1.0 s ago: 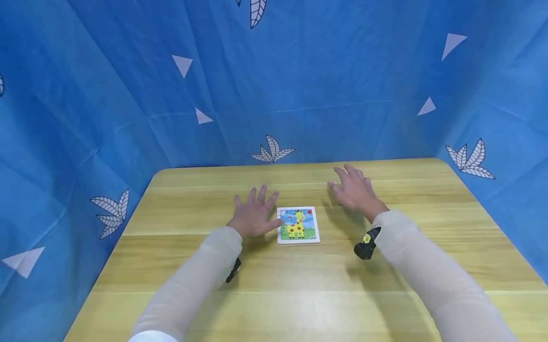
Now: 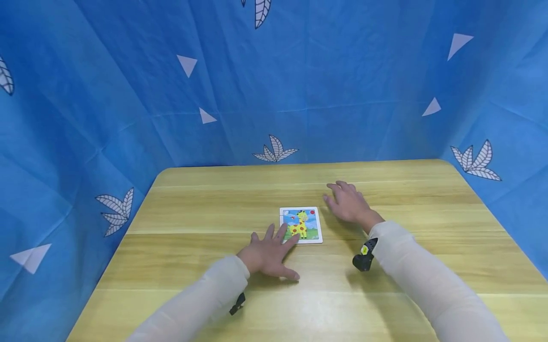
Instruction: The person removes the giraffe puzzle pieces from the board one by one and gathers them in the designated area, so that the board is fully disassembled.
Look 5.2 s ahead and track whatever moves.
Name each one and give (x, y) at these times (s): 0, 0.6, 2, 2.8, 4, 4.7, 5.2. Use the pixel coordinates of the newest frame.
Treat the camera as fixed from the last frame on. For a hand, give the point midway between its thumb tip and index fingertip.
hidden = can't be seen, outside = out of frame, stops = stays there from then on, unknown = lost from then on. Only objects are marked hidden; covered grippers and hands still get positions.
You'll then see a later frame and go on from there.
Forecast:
right hand: (327, 190) (315, 200) (293, 216) (290, 214) (290, 213) (290, 209) (293, 208)

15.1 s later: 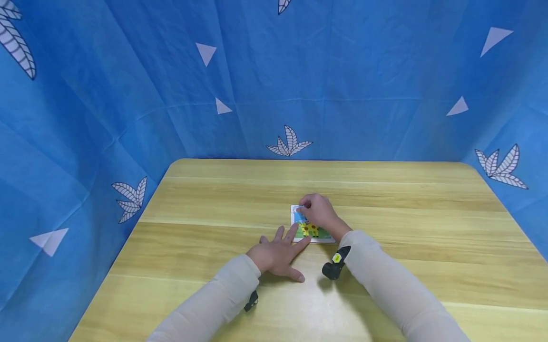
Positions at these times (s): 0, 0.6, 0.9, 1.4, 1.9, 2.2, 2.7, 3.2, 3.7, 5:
blue puzzle piece with white cloud: (300, 210) (300, 210) (300, 210) (300, 210) (306, 207) (317, 204) (343, 204) (363, 209) (361, 209) hidden
right hand: (299, 207) (300, 207) (299, 207) (299, 206) (306, 202) (317, 199) (346, 198) (364, 203) (362, 204) (346, 198)

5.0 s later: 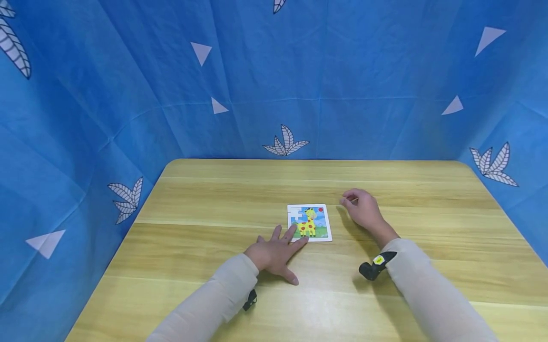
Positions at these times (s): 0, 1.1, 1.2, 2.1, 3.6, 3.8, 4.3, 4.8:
right hand: (342, 197) (303, 212) (303, 213) (305, 210) (310, 209) stops

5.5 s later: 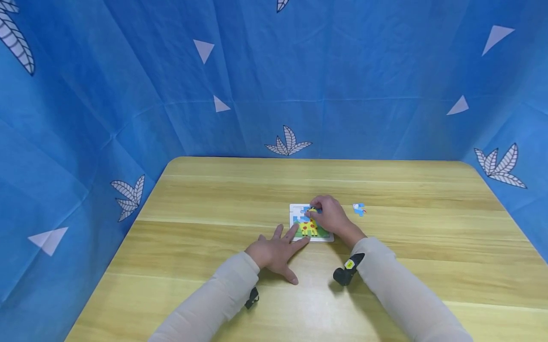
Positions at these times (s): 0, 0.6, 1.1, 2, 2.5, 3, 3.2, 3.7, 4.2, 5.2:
puzzle piece with giraffe head: (311, 210) (310, 209) (309, 208) (345, 202) (370, 205) (378, 208) (377, 206) (376, 207) (376, 208) hidden
right hand: (310, 209) (311, 209) (312, 208) (348, 199) (374, 199) (382, 202) (380, 202) (376, 203) (377, 203) (362, 195)

